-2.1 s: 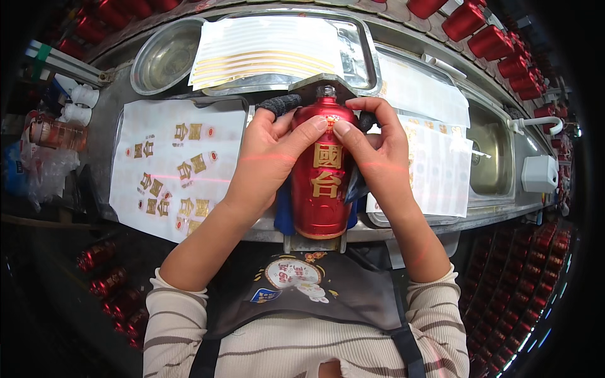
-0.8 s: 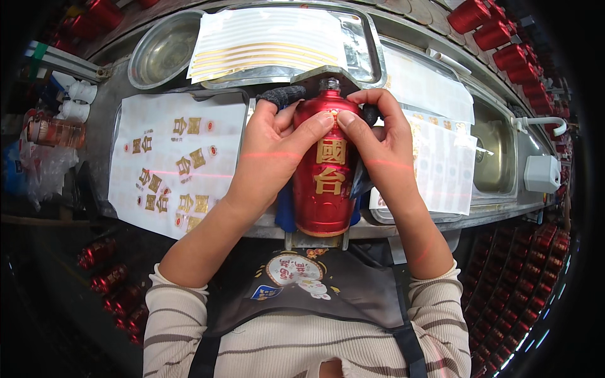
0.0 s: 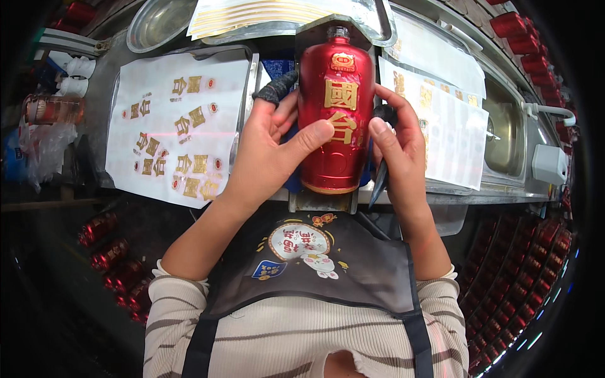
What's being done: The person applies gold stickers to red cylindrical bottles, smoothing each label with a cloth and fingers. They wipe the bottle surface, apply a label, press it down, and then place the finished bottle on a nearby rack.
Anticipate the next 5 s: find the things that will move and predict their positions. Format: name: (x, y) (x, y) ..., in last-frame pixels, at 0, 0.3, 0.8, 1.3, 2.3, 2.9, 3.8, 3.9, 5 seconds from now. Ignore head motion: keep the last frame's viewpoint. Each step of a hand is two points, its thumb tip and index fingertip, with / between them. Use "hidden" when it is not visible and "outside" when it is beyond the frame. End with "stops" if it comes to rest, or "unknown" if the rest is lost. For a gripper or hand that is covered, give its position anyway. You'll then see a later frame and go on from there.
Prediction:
dark blue squeegee card: (379, 180) (373, 183) (371, 183) (366, 182) (369, 171) (369, 141) (373, 162) (373, 162) hidden
left hand: (332, 125)/(304, 103) (333, 133)/(297, 114) (325, 120)/(306, 93) (329, 125)/(307, 102) (336, 120)/(308, 83) (337, 59)/(311, 57) (342, 88)/(306, 78) (342, 88)/(307, 79) (335, 131)/(296, 119)
right hand: (370, 119)/(375, 88) (360, 126)/(374, 87) (354, 127)/(375, 85) (351, 121)/(373, 87) (348, 111)/(363, 54) (350, 70)/(362, 55) (355, 90)/(370, 56) (357, 91)/(373, 56) (343, 115)/(342, 64)

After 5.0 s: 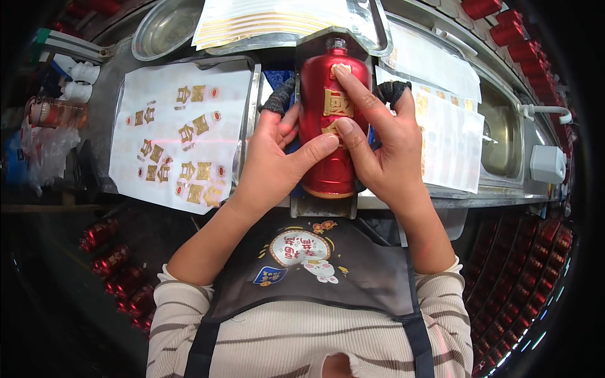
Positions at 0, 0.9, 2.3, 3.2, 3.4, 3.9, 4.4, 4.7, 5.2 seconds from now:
dark blue squeegee card: hidden (355, 129) (373, 126) (350, 174) (378, 149) (392, 136) (370, 182) (362, 181) (363, 179)
left hand: (334, 137)/(297, 126) (335, 146)/(300, 127) (340, 81)/(315, 83) (318, 121)/(306, 87) (331, 129)/(314, 91) (328, 143)/(327, 110) (334, 163)/(327, 141) (308, 154)/(308, 131) (329, 121)/(320, 105)
right hand: (341, 122)/(339, 73) (351, 128)/(356, 95) (370, 115)/(388, 103) (359, 185)/(353, 176) (378, 136)/(392, 128) (391, 126)/(404, 123) (371, 128)/(375, 122) (353, 127)/(373, 114) (355, 127)/(375, 116)

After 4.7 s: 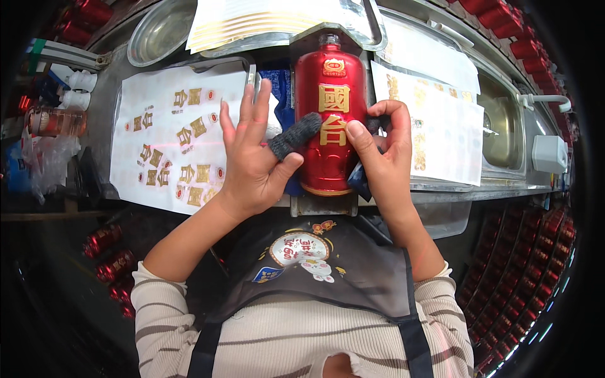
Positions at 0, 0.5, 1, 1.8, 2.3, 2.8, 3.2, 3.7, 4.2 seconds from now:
dark blue squeegee card: (361, 178) (362, 176) (359, 174) (371, 176) (366, 171) (394, 109) (336, 174) (381, 145) (384, 131)
left hand: (305, 153)/(305, 129) (325, 118)/(315, 103) (328, 97)/(309, 85) (326, 144)/(321, 126) (321, 116)/(310, 100) (326, 188)/(325, 159) (287, 127)/(287, 100) (327, 125)/(316, 99) (336, 169)/(338, 142)
right hand: (349, 123)/(369, 110) (351, 123)/(371, 112) (349, 123)/(368, 112) (357, 119)/(370, 105) (353, 118)/(368, 104) (395, 102)/(411, 74) (359, 179)/(339, 179) (381, 134)/(396, 124) (384, 120)/(395, 114)

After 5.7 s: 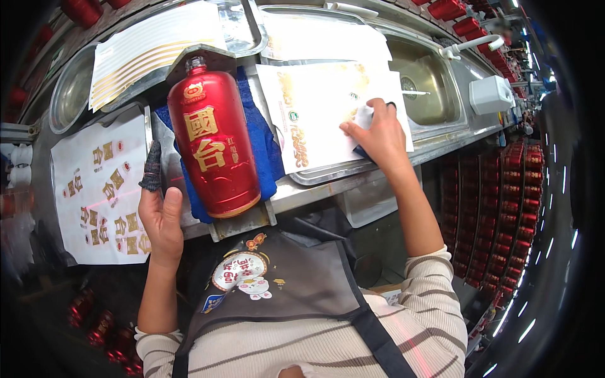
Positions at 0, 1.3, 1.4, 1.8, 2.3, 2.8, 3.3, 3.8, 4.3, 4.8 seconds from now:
dark blue squeegee card: (363, 149) (467, 221) (463, 229) (349, 227) (315, 221) (311, 208) (307, 231) (309, 224) stops
gold patterned decal strip with green emblem: (355, 106) (380, 171) (377, 194) (257, 209) (228, 187) (233, 175) (232, 195) (238, 190) (247, 199) (254, 204)
left hand: (174, 187)/(163, 156) (341, 171)/(366, 104) (339, 196)/(362, 141) (220, 227)/(211, 193) (180, 194)/(167, 186) (182, 179)/(171, 171) (205, 205)/(188, 185) (214, 208)/(203, 148) (218, 227)/(221, 154) (239, 233)/(231, 160)
right hand: (346, 127)/(372, 103) (438, 162)/(447, 150) (440, 181)/(446, 172) (319, 183)/(323, 185) (287, 174)/(292, 173) (283, 160)/(289, 160) (280, 188)/(299, 177) (286, 172)/(302, 164) (284, 168)/(296, 161) (283, 171)/(295, 163)

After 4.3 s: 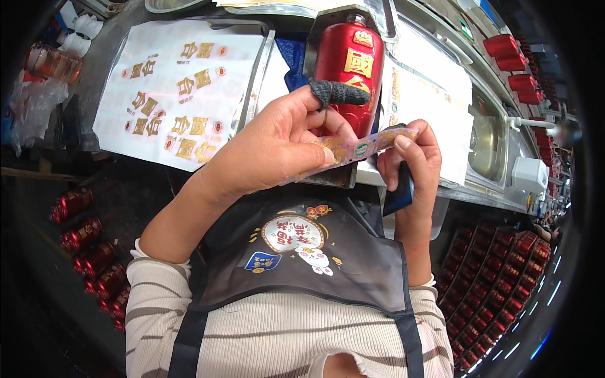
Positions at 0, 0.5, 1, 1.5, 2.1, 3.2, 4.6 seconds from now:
dark blue squeegee card: (399, 191) (399, 192) (404, 226) hidden hidden (408, 263) (379, 183)
gold patterned decal strip with green emblem: (361, 149) (364, 157) (363, 159) (359, 213) (373, 244) (390, 241) (344, 126)
left hand: (337, 158)/(357, 99) (351, 174)/(361, 109) (343, 162)/(357, 119) (332, 200)/(362, 165) (355, 238)/(384, 224) (354, 230)/(370, 219) (312, 114)/(298, 105)
right hand: (400, 138)/(408, 139) (401, 139)/(408, 140) (398, 175)/(425, 173) (370, 241)/(384, 251) (385, 262)/(414, 275) (394, 241)/(428, 246) (371, 132)/(385, 129)

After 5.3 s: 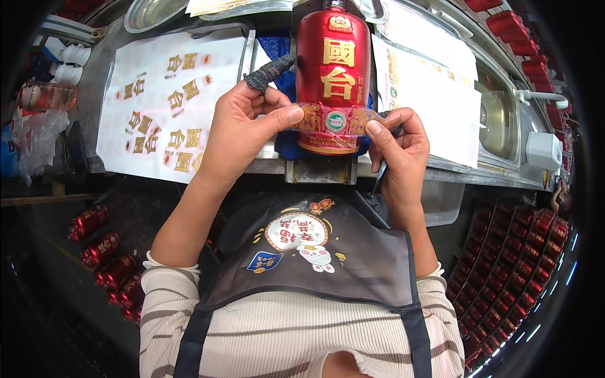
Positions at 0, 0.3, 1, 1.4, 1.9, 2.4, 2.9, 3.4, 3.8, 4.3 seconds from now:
dark blue squeegee card: (381, 176) (384, 174) (380, 172) (382, 174) (381, 181) (375, 185) (379, 186) (373, 186) (378, 181) (365, 173)
left hand: (299, 111)/(284, 106) (296, 112)/(283, 106) (299, 109)/(287, 106) (289, 101)/(272, 67) (322, 133)/(296, 67) (331, 144)/(301, 69) (337, 141)/(309, 81) (321, 137)/(296, 68) (304, 122)/(297, 74) (320, 115)/(307, 78)
right hand: (370, 124)/(386, 126) (374, 126)/(389, 129) (369, 122)/(384, 125) (380, 118)/(394, 101) (353, 128)/(369, 95) (349, 133)/(367, 97) (353, 135)/(366, 94) (345, 138)/(364, 97) (360, 126)/(370, 95) (346, 111)/(367, 93)

